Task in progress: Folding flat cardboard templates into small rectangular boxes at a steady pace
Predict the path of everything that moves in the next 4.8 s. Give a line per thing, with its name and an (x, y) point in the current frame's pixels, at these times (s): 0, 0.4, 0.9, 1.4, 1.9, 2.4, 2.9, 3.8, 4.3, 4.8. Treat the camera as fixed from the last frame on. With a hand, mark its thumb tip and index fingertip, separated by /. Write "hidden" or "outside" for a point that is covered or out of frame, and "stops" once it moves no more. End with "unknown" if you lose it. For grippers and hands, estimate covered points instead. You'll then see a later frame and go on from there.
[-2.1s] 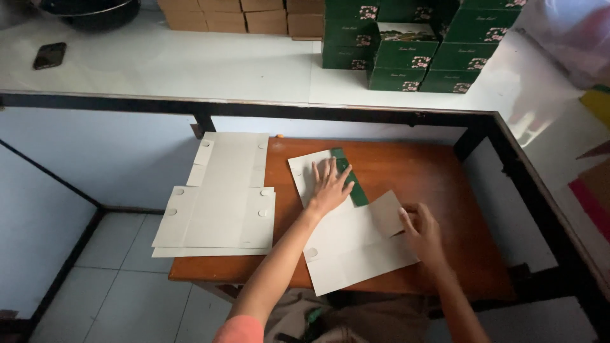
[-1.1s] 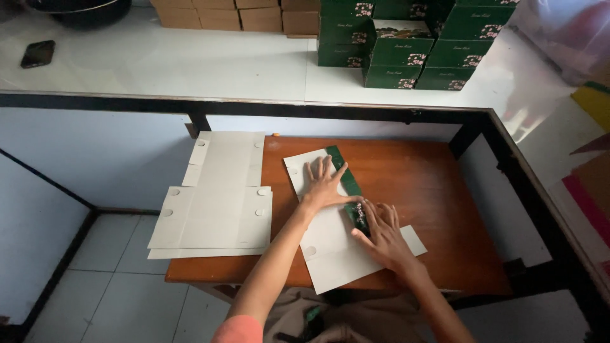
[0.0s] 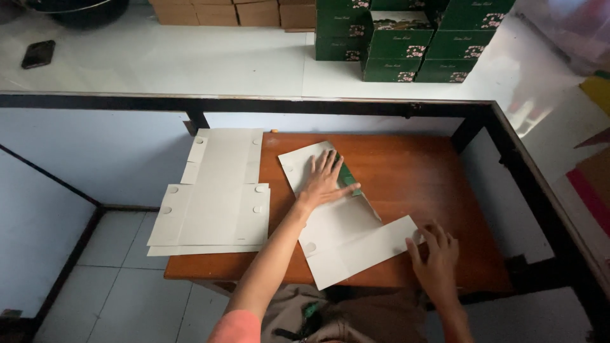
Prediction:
green and white cardboard box template: (338, 217) (334, 216) (334, 217) (332, 215) (333, 222) (319, 217) (277, 185) (337, 217) stops
left hand: (358, 186)/(342, 156) (359, 193)/(342, 156) (361, 188)/(341, 157) (355, 200)/(342, 157) (348, 191)/(342, 161) (357, 334)/(326, 279) (234, 214)/(234, 208) (322, 161)/(326, 155) (332, 159)/(334, 155) (341, 156)/(341, 152)
right hand: (409, 242)/(418, 230) (386, 255)/(373, 252) (370, 264)/(380, 237) (378, 295)/(393, 252) (383, 287)/(384, 272) (375, 276)/(361, 263) (383, 187)/(380, 188) (374, 163)/(384, 167) (385, 152)/(385, 158) (346, 181)/(352, 162)

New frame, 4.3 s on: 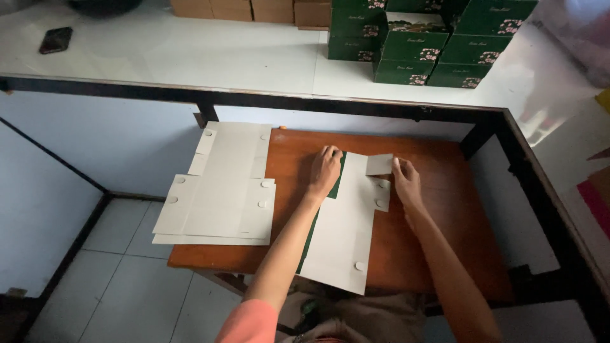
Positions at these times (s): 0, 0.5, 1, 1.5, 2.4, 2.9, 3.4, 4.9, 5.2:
green and white cardboard box template: (344, 219) (341, 219) (343, 221) (341, 218) (341, 221) (339, 220) (341, 220) (334, 211) (335, 211)
left hand: (337, 161)/(340, 158) (347, 159)/(347, 155) (347, 163)/(348, 160) (341, 165)/(348, 158) (347, 156)/(349, 161) (355, 171)/(352, 160) (355, 171)/(351, 162) (349, 167)/(346, 155) (350, 168)/(347, 155)
right hand: (392, 158)/(392, 164) (351, 185)/(358, 166) (350, 174)/(366, 155) (348, 190)/(363, 165) (389, 159)/(369, 172) (333, 227)/(356, 198) (348, 199)/(365, 175) (336, 237)/(351, 211) (338, 220)/(356, 197)

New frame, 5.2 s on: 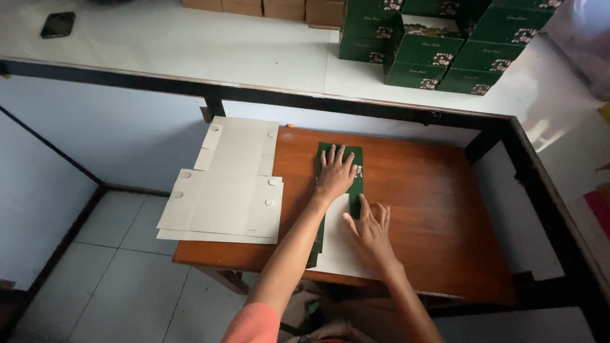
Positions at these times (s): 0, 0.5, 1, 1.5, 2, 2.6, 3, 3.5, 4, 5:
green and white cardboard box template: (339, 210) (340, 209) (339, 206) (338, 204) (338, 205) (334, 196) (334, 196) (336, 196) (345, 204) (351, 189)
left hand: (356, 167)/(353, 154) (370, 180)/(353, 152) (362, 195)/(346, 149) (363, 195)/(347, 149) (363, 195)/(347, 150) (357, 181)/(332, 141) (357, 181)/(332, 142) (357, 182)/(333, 142) (357, 172)/(339, 133) (325, 175)/(317, 149)
right hand: (344, 219)/(362, 196) (342, 245)/(364, 216) (375, 240)/(383, 229) (339, 266)/(356, 235) (343, 256)/(362, 226) (370, 250)/(389, 226) (363, 264)/(367, 248) (358, 286)/(376, 254) (358, 202)/(383, 172) (372, 186)/(378, 180)

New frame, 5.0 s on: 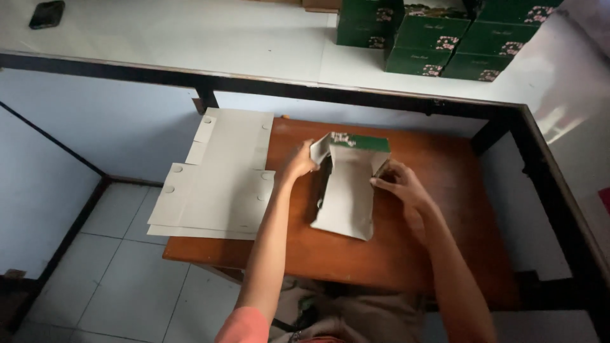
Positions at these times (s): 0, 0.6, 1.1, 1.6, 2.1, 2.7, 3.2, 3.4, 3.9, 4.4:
green and white cardboard box template: (348, 184) (341, 168) (342, 168) (339, 166) (342, 162) (344, 160) (341, 156) (341, 156) (339, 154) (354, 166)
left hand: (321, 168)/(314, 141) (321, 147)/(321, 135) (347, 177)/(337, 176) (373, 174)/(363, 167) (377, 165)/(368, 164) (377, 168)/(371, 161) (372, 162)/(368, 153) (373, 162)/(369, 154) (375, 156)/(368, 151) (389, 184)/(376, 174)
right hand: (368, 182)/(375, 174) (370, 179)/(376, 168) (369, 177)/(373, 169) (376, 169)/(373, 167) (381, 165)/(380, 164) (381, 162)/(384, 166) (378, 164)/(379, 160) (376, 166)/(376, 160) (370, 170)/(369, 158) (379, 165)/(405, 139)

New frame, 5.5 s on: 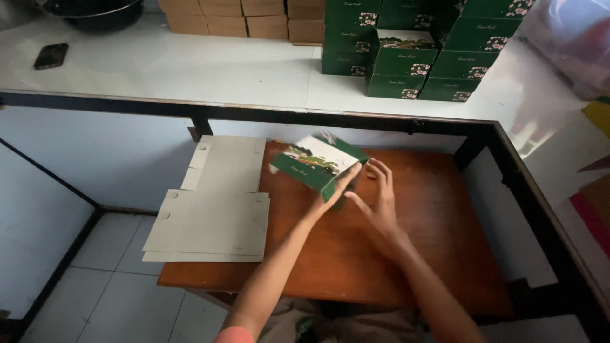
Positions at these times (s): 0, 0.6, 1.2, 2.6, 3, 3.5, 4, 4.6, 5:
green and white cardboard box template: (320, 168) (326, 172) (328, 172) (328, 170) (329, 173) (343, 182) (362, 178) (372, 198) (362, 213)
left hand: (366, 169)/(346, 156) (370, 173)/(346, 155) (372, 174)/(344, 155) (380, 155)/(346, 157) (369, 174)/(360, 167) (359, 212)/(352, 192) (368, 206)/(379, 187) (329, 173)/(340, 173) (305, 174)/(297, 195)
right hand: (346, 192)/(368, 163) (370, 175)/(371, 173) (368, 176)/(368, 176) (354, 185)/(359, 167) (380, 177)/(370, 167) (426, 161)/(400, 158) (389, 174)/(383, 168) (466, 163)/(412, 163) (379, 172)/(385, 183)

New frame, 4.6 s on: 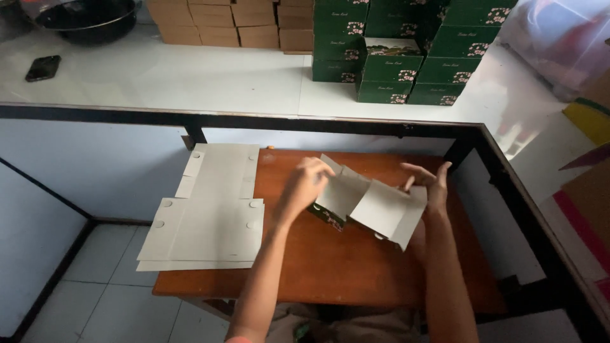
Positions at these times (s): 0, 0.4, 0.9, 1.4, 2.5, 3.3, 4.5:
green and white cardboard box template: (364, 202) (356, 217) (342, 201) (347, 205) (345, 209) (354, 206) (329, 189)
left hand: (321, 178)/(332, 178) (298, 180)/(291, 201) (313, 154)/(310, 170) (320, 162)/(313, 161) (325, 166)/(325, 164) (328, 199)/(333, 158) (358, 186)/(354, 178)
right hand: (454, 165)/(402, 166) (370, 176)/(377, 186) (386, 169)/(364, 177) (393, 165)/(378, 164) (374, 177)/(376, 165) (371, 191)/(369, 167) (353, 192)/(371, 176)

